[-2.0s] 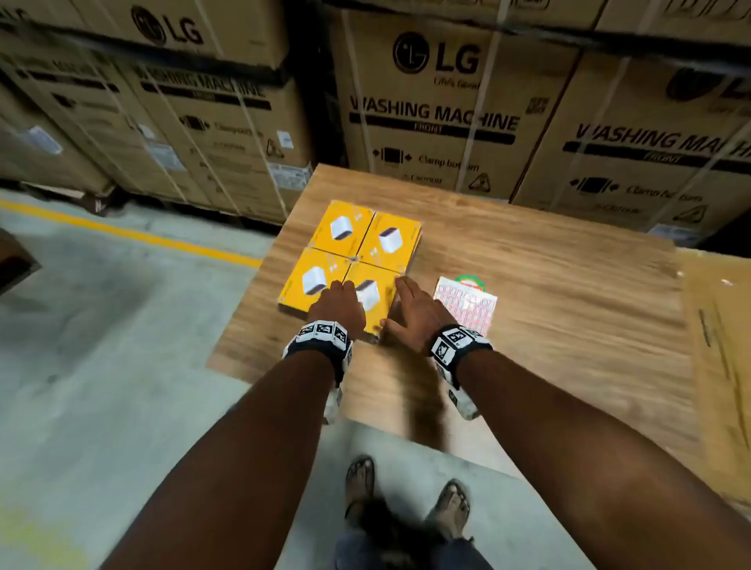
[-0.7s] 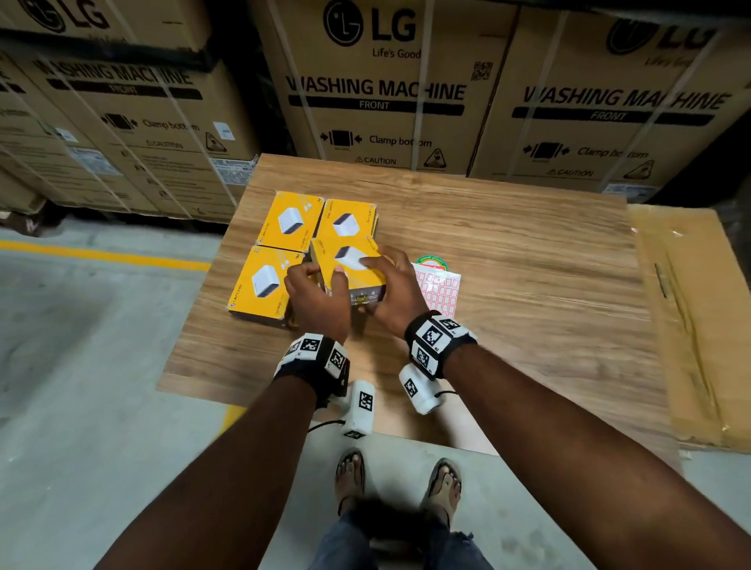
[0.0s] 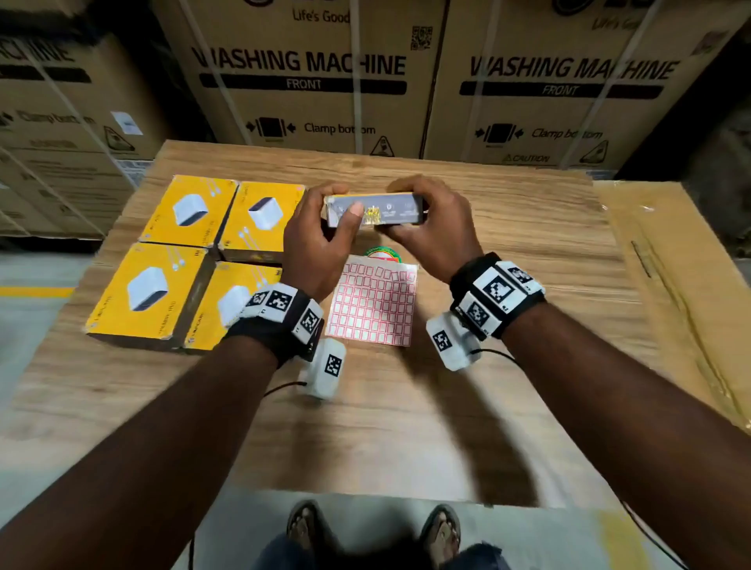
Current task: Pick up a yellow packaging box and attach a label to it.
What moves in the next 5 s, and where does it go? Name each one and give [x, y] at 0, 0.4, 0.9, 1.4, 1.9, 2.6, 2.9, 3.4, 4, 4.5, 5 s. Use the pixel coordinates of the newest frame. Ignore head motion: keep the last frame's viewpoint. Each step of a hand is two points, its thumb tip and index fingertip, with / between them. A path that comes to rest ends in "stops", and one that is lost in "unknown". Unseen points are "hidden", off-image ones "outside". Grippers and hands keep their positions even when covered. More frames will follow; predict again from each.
yellow packaging box: [373, 209] [381, 268] [394, 329] [427, 311] [435, 323] [434, 320] [433, 308] [431, 306] [416, 298] [408, 338] [408, 338]
sheet of red-bordered labels: [373, 302] [373, 302] [373, 302] [373, 302] [373, 302] [373, 302] [378, 301] [392, 344] [395, 347] [398, 315] [417, 329]
left hand: [354, 205]/[345, 193] [373, 208]/[360, 183] [379, 218]/[367, 184] [392, 220]/[384, 188] [391, 223]/[388, 193] [377, 250]/[369, 223] [356, 275]/[347, 245] [374, 297]/[366, 302] [376, 297]/[375, 300] [373, 265]/[375, 271] [402, 279]/[409, 237]
right hand: [377, 225]/[389, 195] [391, 221]/[406, 194] [411, 229]/[437, 189] [429, 233]/[457, 197] [436, 232]/[446, 207] [450, 232]/[447, 220] [455, 241]/[466, 203] [451, 257]/[454, 232] [454, 232]/[468, 232] [431, 258]/[431, 251] [401, 280]/[399, 264]

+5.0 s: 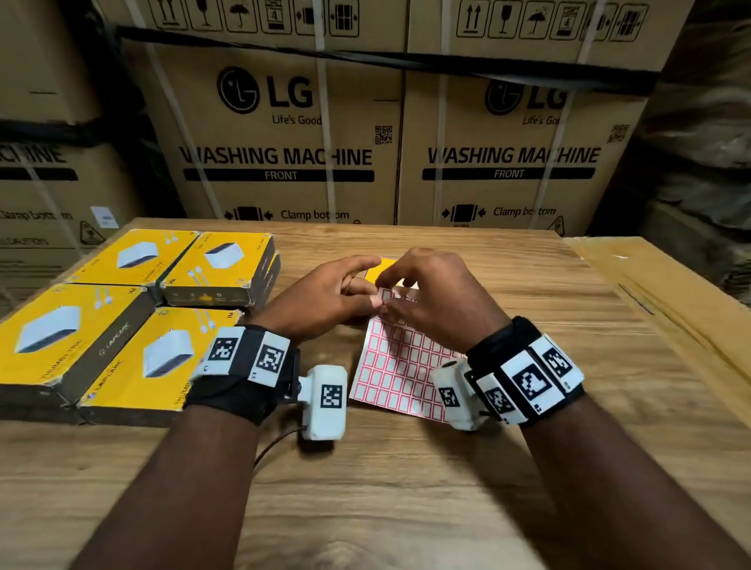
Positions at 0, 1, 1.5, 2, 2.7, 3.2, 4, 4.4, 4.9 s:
yellow packaging box: [381, 270] [381, 270] [381, 270] [381, 270] [377, 299] [384, 307] [392, 326] [403, 330] [401, 333]
sheet of red-bordered labels: [402, 360] [403, 394] [401, 399] [400, 421] stops
left hand: [379, 300]/[383, 258] [382, 340]/[386, 302] [377, 341]/[390, 312] [356, 370]/[356, 358] [368, 323]/[382, 295] [372, 327]/[389, 291] [376, 329]/[375, 309] [377, 330]/[374, 314] [377, 331]/[374, 317]
right hand: [378, 300]/[374, 283] [388, 316]/[390, 320] [389, 316]/[387, 320] [398, 318]/[404, 317] [395, 321]/[394, 322] [391, 309]/[394, 306] [397, 331]/[396, 326] [399, 333]/[400, 327] [398, 333]/[400, 331]

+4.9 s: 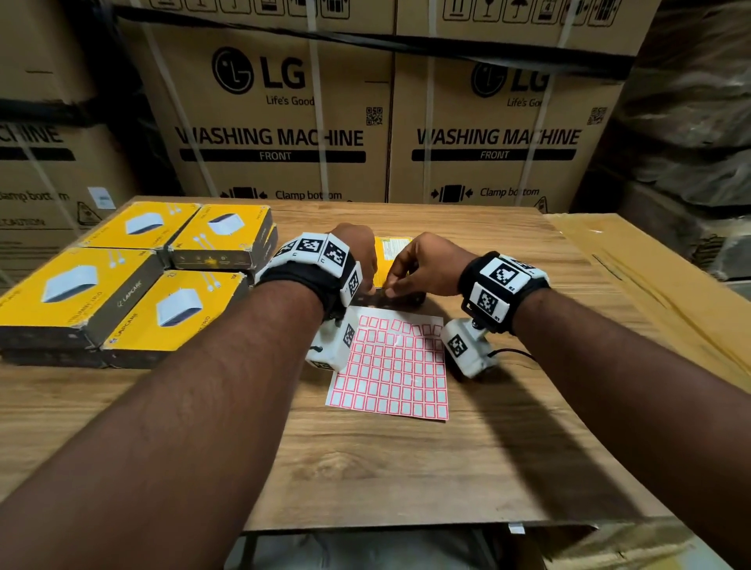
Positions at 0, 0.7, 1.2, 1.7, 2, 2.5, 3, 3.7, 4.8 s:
yellow packaging box: [388, 264] [387, 265] [387, 266] [389, 267] [387, 266] [387, 266] [405, 267] [386, 265] [390, 261]
left hand: [369, 290]/[366, 278] [370, 288]/[369, 277] [367, 290]/[367, 279] [364, 293]/[365, 281] [367, 286]/[365, 273] [362, 292]/[363, 281] [406, 287]/[378, 265] [368, 276]/[363, 271] [371, 277]/[357, 247]
right hand: [388, 290]/[390, 288] [387, 292]/[392, 288] [388, 281]/[394, 275] [389, 293]/[396, 281] [392, 281]/[393, 279] [388, 285]/[397, 279] [409, 296]/[400, 278] [387, 288]/[402, 279] [401, 289]/[404, 252]

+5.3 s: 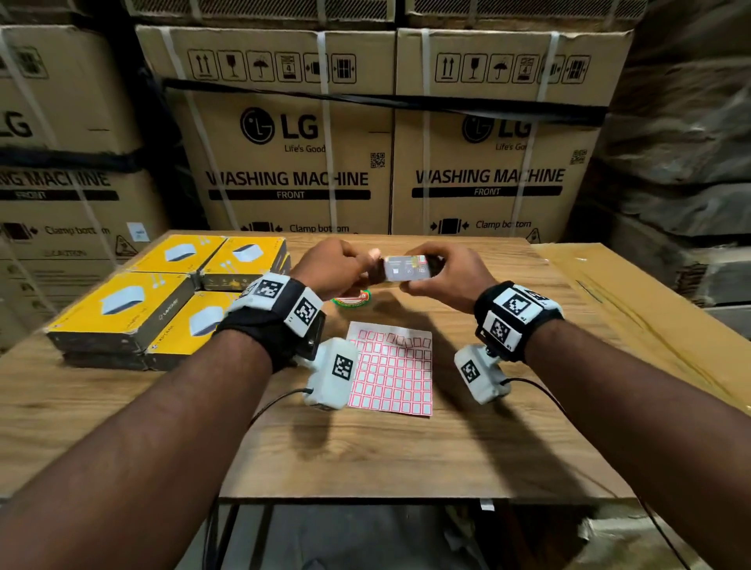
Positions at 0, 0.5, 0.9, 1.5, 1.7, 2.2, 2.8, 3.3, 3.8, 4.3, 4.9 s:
yellow packaging box: [405, 267] [371, 292] [381, 280] [441, 350] [439, 328] [438, 300] [417, 295] [416, 285] stops
sheet of red-bordered labels: [390, 368] [390, 368] [390, 368] [390, 368] [390, 368] [390, 368] [394, 361] [410, 377] [400, 371] [404, 376] [398, 377]
left hand: [378, 251]/[372, 266] [339, 281]/[345, 302] [356, 271]/[357, 282] [408, 328]/[413, 350] [415, 307]/[415, 335] [418, 295]/[407, 305] [372, 332]/[352, 320] [371, 351]/[371, 336] [363, 324]/[358, 337] [373, 336]/[364, 345] [367, 330]/[369, 334]
right hand: [406, 290]/[408, 259] [412, 305]/[407, 262] [374, 331]/[384, 258] [445, 359]/[438, 324] [446, 344]/[442, 311] [448, 318]/[448, 292] [435, 314]/[437, 301] [385, 348]/[384, 328] [373, 329]/[373, 318] [378, 327]/[376, 326] [386, 327]/[379, 328]

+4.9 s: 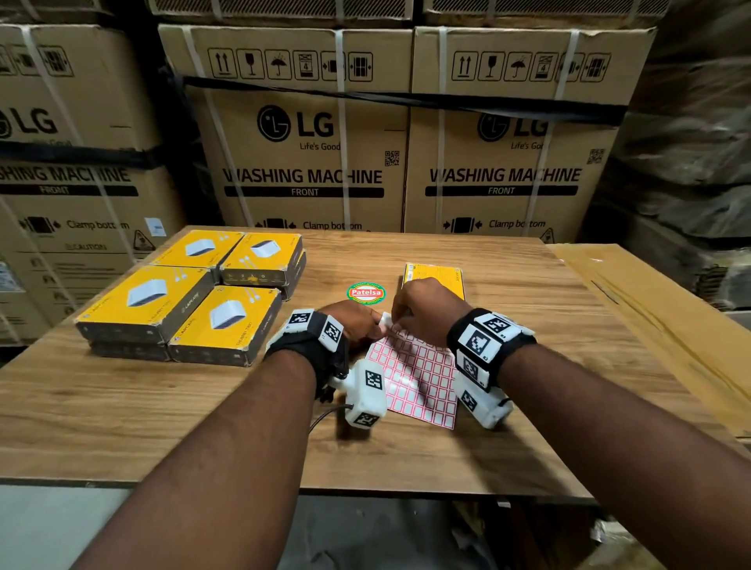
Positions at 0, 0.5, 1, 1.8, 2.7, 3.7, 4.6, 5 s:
sheet of red-bordered labels: [413, 374] [417, 375] [414, 378] [416, 389] stops
left hand: [382, 327]/[384, 331] [386, 329]/[382, 331] [390, 339]/[380, 329] [405, 306]/[418, 298] [408, 297]/[417, 297] [413, 312]/[417, 295] [427, 298]/[410, 287] [440, 303]/[413, 294]
right hand: [402, 325]/[395, 325] [406, 323]/[400, 324] [419, 312]/[421, 309] [446, 296]/[435, 299] [436, 298]/[434, 296] [430, 306]/[442, 301] [440, 306]/[448, 305] [438, 317]/[448, 303]

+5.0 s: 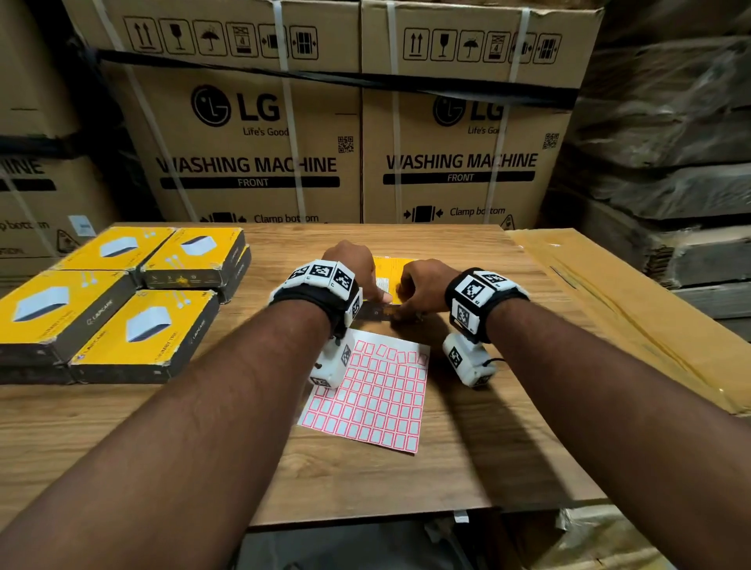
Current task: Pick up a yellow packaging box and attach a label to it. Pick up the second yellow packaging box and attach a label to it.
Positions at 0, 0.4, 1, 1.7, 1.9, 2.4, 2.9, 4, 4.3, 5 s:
yellow packaging box: [390, 283] [392, 283] [388, 285] [404, 255] [419, 252] [478, 254] [480, 277] [477, 272] [482, 266] [482, 266]
sheet of red-bordered labels: [370, 390] [370, 390] [370, 390] [370, 390] [370, 390] [370, 390] [370, 390] [370, 390] [370, 390] [353, 336]
left hand: [395, 297]/[366, 289] [367, 299]/[366, 284] [360, 317]/[365, 293] [385, 284]/[380, 245] [406, 248]/[394, 220] [467, 275]/[447, 278] [468, 276]/[459, 296] [453, 274]/[438, 273] [371, 295]/[353, 299] [272, 309]/[261, 305]
right hand: [393, 313]/[404, 296] [389, 308]/[404, 295] [388, 310]/[406, 292] [421, 288]/[424, 245] [431, 258]/[450, 229] [475, 235]/[476, 251] [493, 305]/[501, 262] [478, 289]/[493, 259] [383, 331]/[393, 324] [338, 310]/[336, 296]

